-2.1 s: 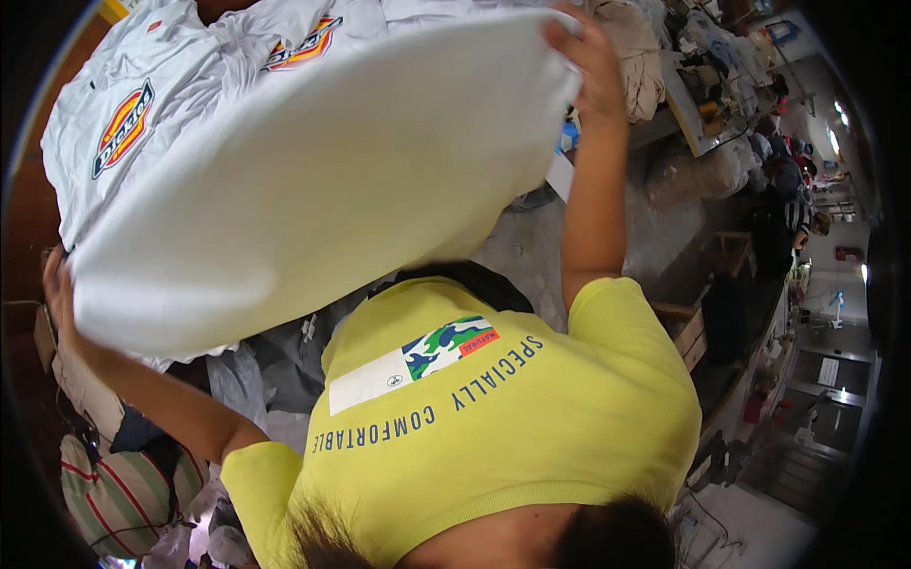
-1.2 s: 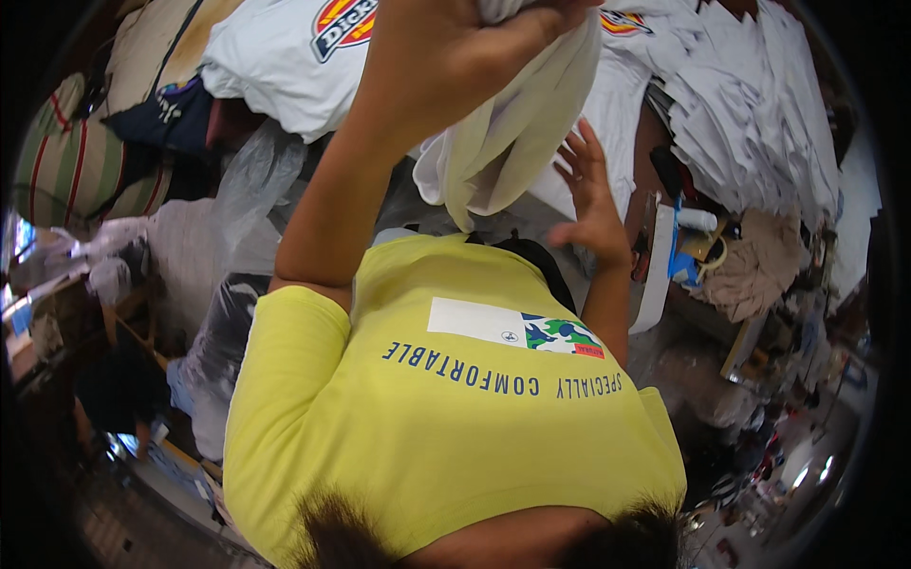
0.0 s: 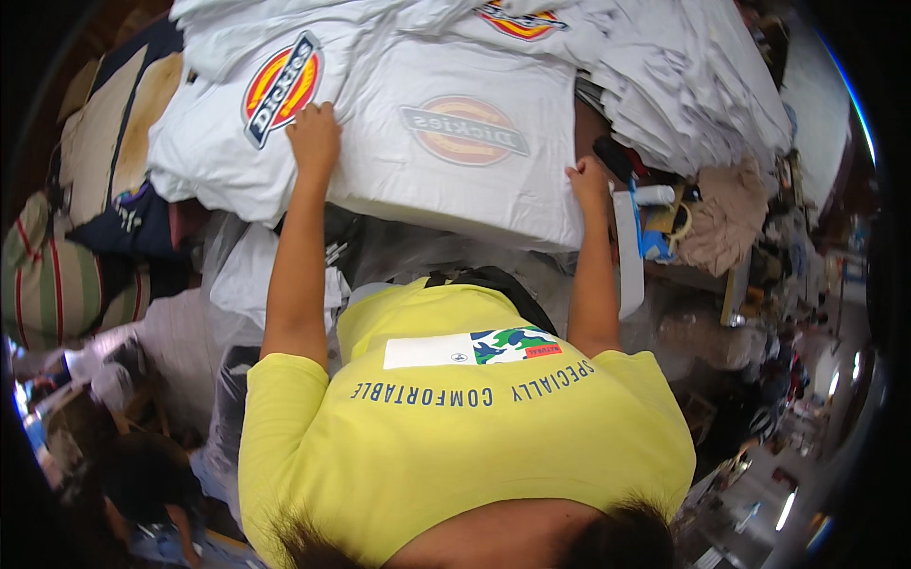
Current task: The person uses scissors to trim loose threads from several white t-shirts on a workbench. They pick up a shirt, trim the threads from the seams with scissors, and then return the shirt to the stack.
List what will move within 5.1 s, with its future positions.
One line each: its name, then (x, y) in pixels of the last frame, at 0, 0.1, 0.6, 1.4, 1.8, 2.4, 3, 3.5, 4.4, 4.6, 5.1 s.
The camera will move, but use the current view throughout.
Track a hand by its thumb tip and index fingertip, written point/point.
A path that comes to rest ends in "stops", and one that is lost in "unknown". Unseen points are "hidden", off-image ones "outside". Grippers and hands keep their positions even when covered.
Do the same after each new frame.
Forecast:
white t-shirt: (458, 135) (459, 132) (474, 147) (489, 237) (449, 127) (463, 138) (461, 144) (462, 139) (485, 134) (455, 130) (453, 116)
left hand: (336, 127)/(327, 111) (338, 125)/(330, 113) (320, 128)/(315, 124) (114, 167)/(115, 139) outside (307, 180)/(304, 184) (275, 169)/(270, 169) (394, 194)/(379, 193) (363, 115)/(350, 119) (302, 57)/(282, 59) (390, 169)/(387, 170)
right hand: (571, 170)/(581, 167) (572, 170)/(585, 171) (575, 184)/(583, 181) (748, 257)/(754, 246) (653, 95)/(665, 77) (565, 227)/(571, 227) (593, 238)/(599, 238) (535, 241)/(548, 212) (548, 243)/(541, 231) (515, 245)/(511, 231) (597, 239)/(610, 225)

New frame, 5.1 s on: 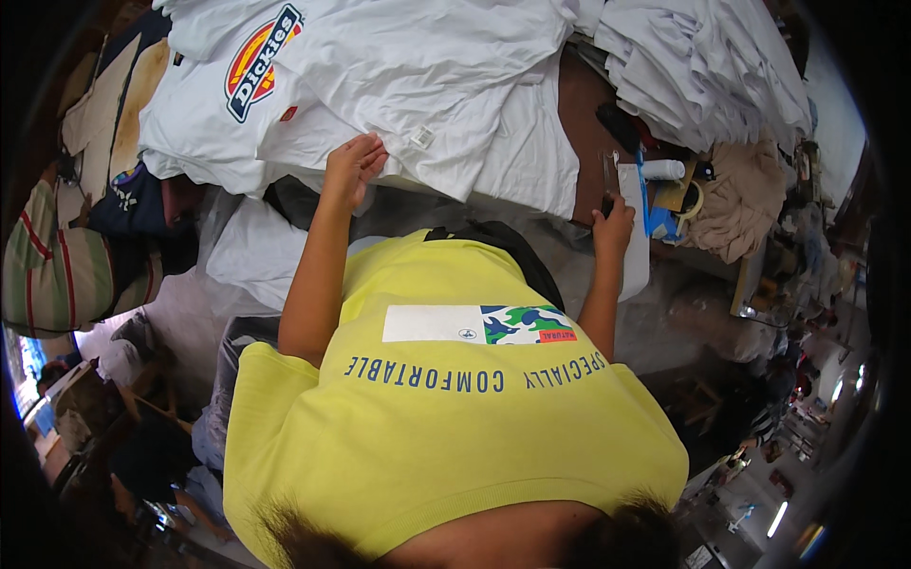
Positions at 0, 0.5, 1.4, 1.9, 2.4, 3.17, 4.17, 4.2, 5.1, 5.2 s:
white t-shirt: (434, 78) (435, 68) (424, 62) (427, 60) (422, 57) (421, 52) (415, 49) (414, 49) (414, 33) (411, 33)
black-handled scissors: (609, 193) (586, 193) (433, 154) (439, 160) (432, 154) (427, 147) (408, 136) (408, 136) (412, 113) (409, 114)
left hand: (373, 135)/(372, 137) (393, 138)/(388, 134) (407, 149)/(403, 135) (402, 141)/(399, 129) (399, 139)/(397, 126) (388, 127)/(382, 109) (377, 122)/(374, 107) (377, 121)/(374, 107) (405, 126)/(402, 110) (423, 134)/(422, 117)
right hand: (599, 214)/(614, 199) (587, 214)/(591, 190) (450, 204)/(460, 154) (454, 206)/(463, 160) (448, 198)/(458, 156) (446, 189)/(453, 151) (425, 180)/(441, 143) (425, 180)/(441, 142) (415, 166)/(445, 120) (422, 156)/(448, 116)

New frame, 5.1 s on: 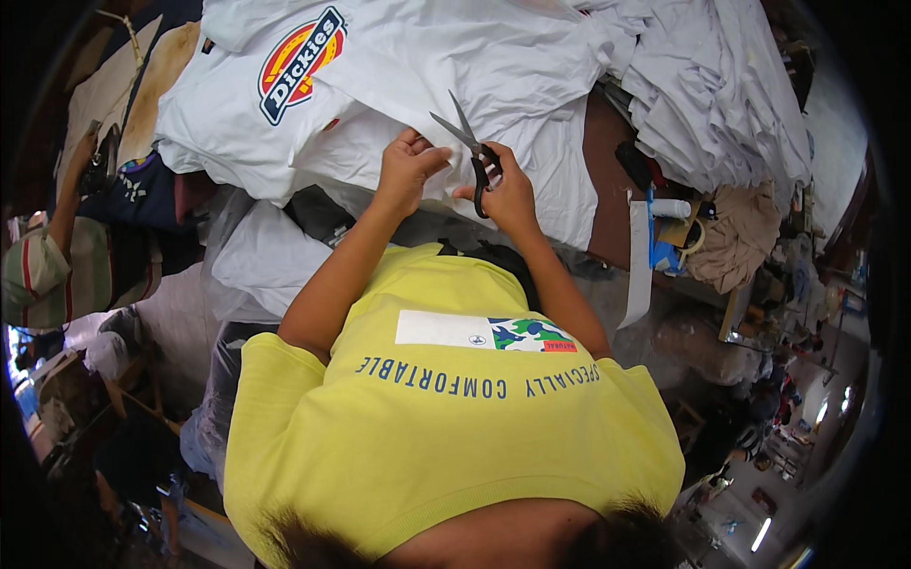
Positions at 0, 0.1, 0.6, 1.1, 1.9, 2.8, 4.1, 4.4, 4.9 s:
white t-shirt: (467, 60) (465, 60) (485, 123) (481, 128) (478, 98) (479, 87) (502, 156) (517, 124) (541, 124)
black-handled scissors: (474, 147) (474, 151) (674, 232) (629, 238) (660, 172) (633, 197) (660, 277) stops
left hand: (448, 151)/(445, 134) (466, 162)/(465, 144) (359, 194)/(348, 158) (370, 195)/(370, 191) (335, 126)/(319, 132) (327, 99)/(332, 85) (411, 237)/(407, 223) (515, 242)/(524, 225) (436, 114)/(428, 97)
right hand: (454, 191)/(485, 149) (462, 182)/(489, 146) (643, 235)/(666, 229) (610, 243)/(625, 232) (654, 155)/(670, 155) (612, 219)/(630, 203) (507, 154)/(511, 126) (572, 99)/(576, 67) (637, 126)/(638, 87)

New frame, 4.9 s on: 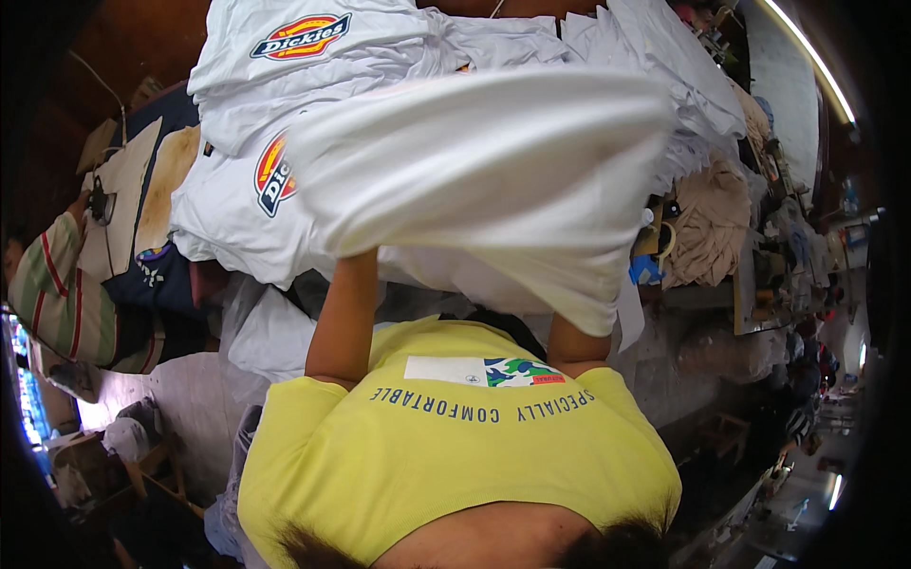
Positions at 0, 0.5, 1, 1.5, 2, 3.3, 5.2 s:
white t-shirt: (484, 178) (453, 241) (464, 208) (469, 306) (451, 150) (432, 138) (630, 66)
left hand: (400, 192)/(391, 179) (348, 172)/(353, 153) (383, 224)/(390, 201) (243, 165)/(234, 133) (356, 179)/(368, 155) (431, 206)/(419, 198) unknown
right hand: (549, 148)/(544, 116) (621, 208)/(614, 170) (599, 180)/(566, 164) (722, 186)/(704, 148) (531, 212)/(532, 198) (456, 244)/(454, 201) (801, 128)/(793, 111)

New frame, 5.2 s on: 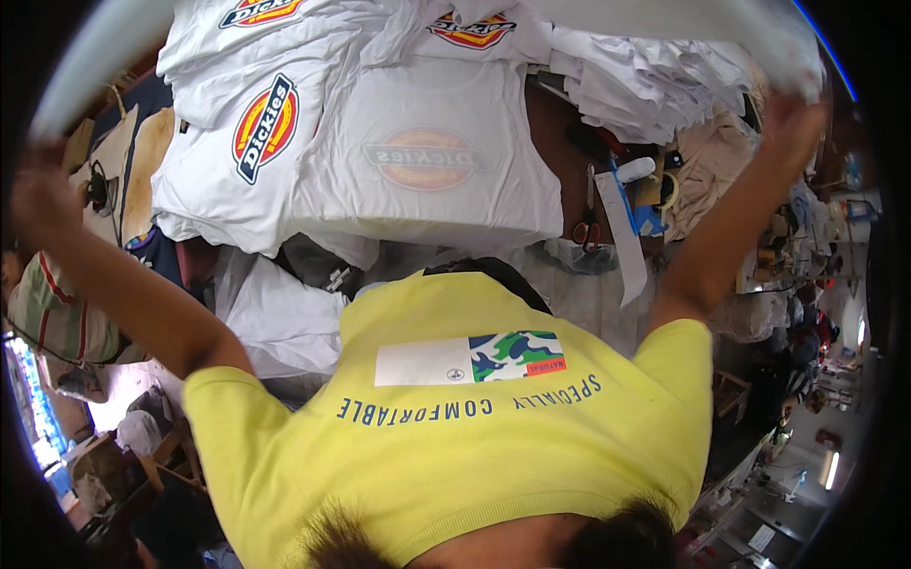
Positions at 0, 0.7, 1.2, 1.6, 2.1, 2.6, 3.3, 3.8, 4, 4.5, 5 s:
white t-shirt: (626, 11) (413, 154) (415, 146) (431, 150) (422, 159) (418, 155) (420, 148) (421, 143) (425, 142) (446, 139) (445, 134)
right hand: (813, 90)/(804, 72) (573, 232)/(582, 211) (572, 246)/(583, 227) (569, 270)/(577, 249) (570, 236)/(572, 217) (594, 225)/(599, 223) (611, 231)/(617, 227) (656, 238)/(648, 244) (660, 239)/(654, 244) (676, 245)/(673, 244) (679, 228)/(663, 229)

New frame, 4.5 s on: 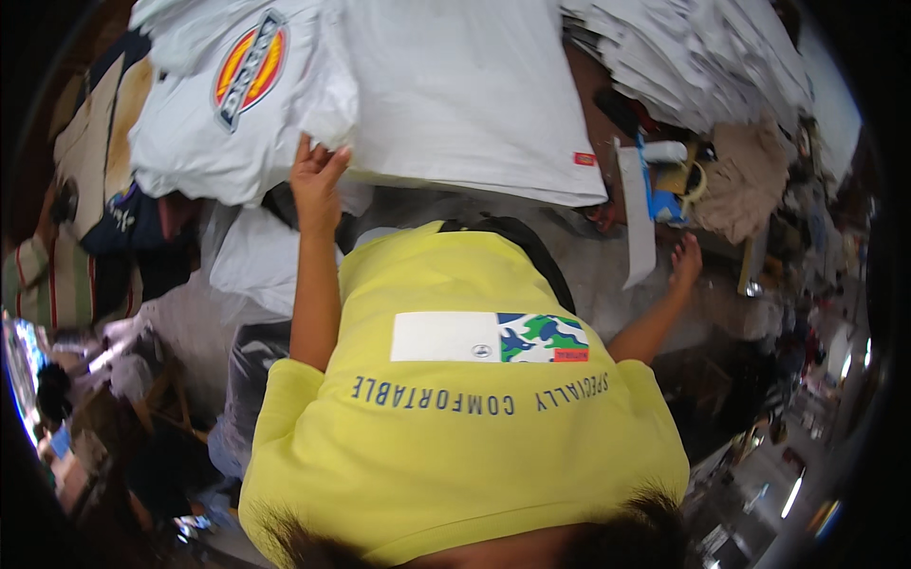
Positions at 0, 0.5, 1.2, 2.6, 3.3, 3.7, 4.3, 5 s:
white t-shirt: (455, 85) (455, 78) (457, 85) (445, 75) (431, 84) stops
left hand: (344, 151)/(316, 125) (345, 153)/(315, 127) (345, 160)/(335, 148) (328, 152)/(320, 131) (283, 149)/(290, 142) (202, 137)/(218, 115) (273, 120)/(283, 115) (303, 138)/(301, 124)
right hand: (691, 235)/(687, 231) (698, 219)/(681, 214) (675, 216)/(673, 213) (324, 130)/(324, 103) (529, 161)/(538, 138) (557, 209)/(582, 192) (522, 215)/(539, 181) (530, 206)/(529, 198)

